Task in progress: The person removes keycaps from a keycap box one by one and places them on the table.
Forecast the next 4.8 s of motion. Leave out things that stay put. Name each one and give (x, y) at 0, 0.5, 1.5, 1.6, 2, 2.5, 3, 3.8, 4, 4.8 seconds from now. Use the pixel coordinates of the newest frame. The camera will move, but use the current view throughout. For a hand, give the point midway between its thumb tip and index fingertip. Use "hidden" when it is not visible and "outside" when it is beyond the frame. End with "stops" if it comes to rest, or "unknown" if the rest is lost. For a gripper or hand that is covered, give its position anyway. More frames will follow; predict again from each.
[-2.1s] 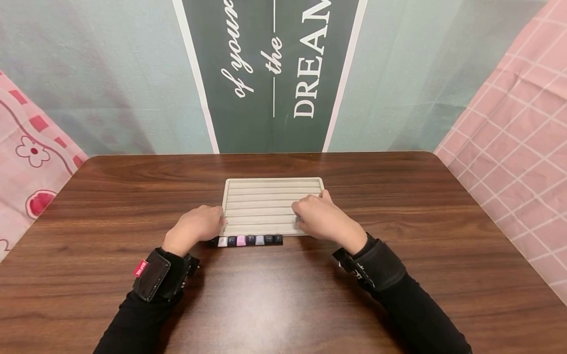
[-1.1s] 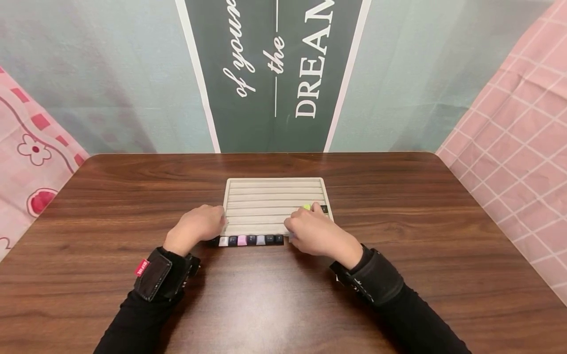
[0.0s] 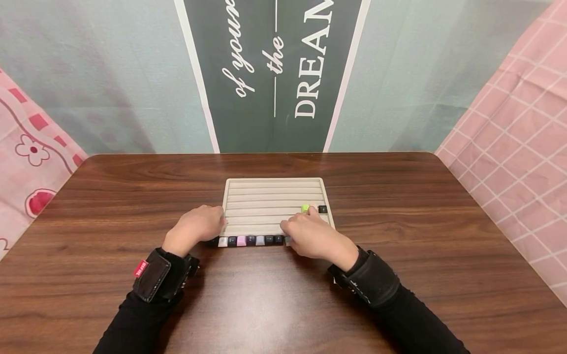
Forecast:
right hand: (298, 243) (295, 242) (298, 242) (299, 240) (301, 235) (308, 218) (310, 207) stops

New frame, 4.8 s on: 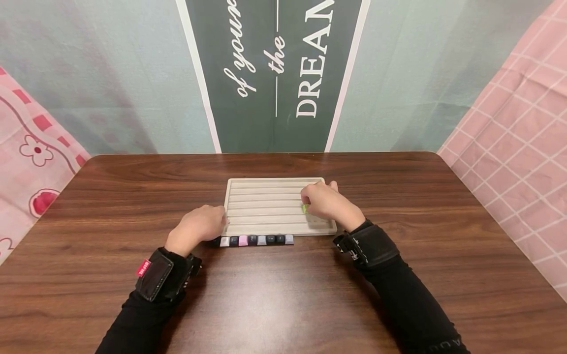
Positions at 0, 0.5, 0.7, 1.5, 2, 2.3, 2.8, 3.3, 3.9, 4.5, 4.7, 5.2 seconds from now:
lime green keycap: (305, 208) (307, 207) (308, 208) (313, 215) (308, 224) (306, 227) (303, 233) (300, 241) stops
right hand: (316, 209) (318, 207) (318, 209) (323, 217) (316, 228) (315, 232) (313, 238) (312, 242) (312, 243) (311, 242) stops

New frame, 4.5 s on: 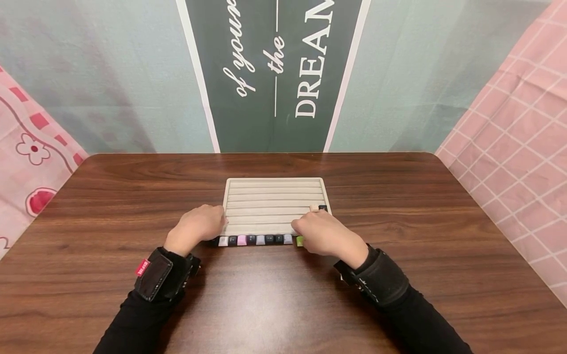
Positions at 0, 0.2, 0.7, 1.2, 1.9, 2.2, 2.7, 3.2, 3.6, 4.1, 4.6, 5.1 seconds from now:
right hand: (309, 242) (309, 239) (307, 238) (306, 238) (310, 233) (312, 230) (319, 218) (322, 208) (320, 205) (322, 204) (321, 206) (322, 209)

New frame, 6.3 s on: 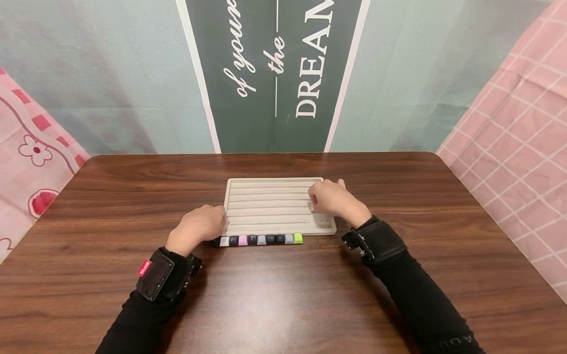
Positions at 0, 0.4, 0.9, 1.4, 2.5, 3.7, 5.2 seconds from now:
beige keycap: (312, 206) (314, 207) (318, 211) (318, 219) (310, 234) (309, 239) (308, 238)
right hand: (322, 208) (323, 207) (328, 211) (330, 217) (324, 235) (320, 241) (318, 238)

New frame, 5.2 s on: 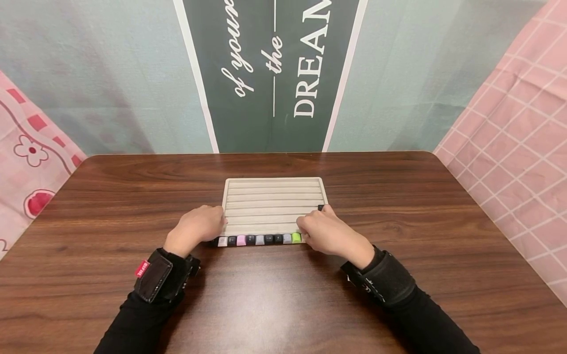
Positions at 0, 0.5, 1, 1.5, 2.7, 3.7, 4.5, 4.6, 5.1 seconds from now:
right hand: (315, 238) (314, 239) (314, 239) (322, 231) (335, 207) stops

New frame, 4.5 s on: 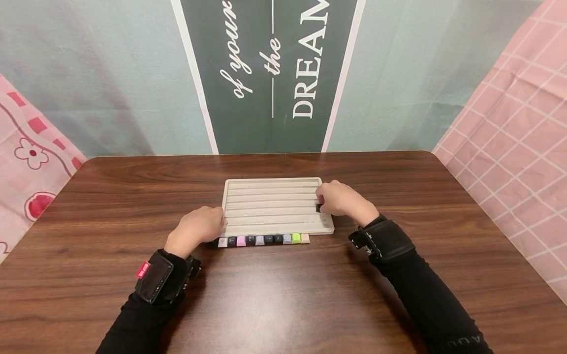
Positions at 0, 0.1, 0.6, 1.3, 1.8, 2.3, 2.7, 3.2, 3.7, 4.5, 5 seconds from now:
black keycap: (319, 207) (319, 208) (319, 207) (318, 206) (319, 207) (323, 206) (325, 207) (325, 213) (325, 221) (318, 233) (314, 238)
right hand: (330, 209) (330, 209) (331, 208) (330, 209) (331, 208) (337, 205) (339, 208) (337, 215) (336, 224) (329, 238) (328, 243)

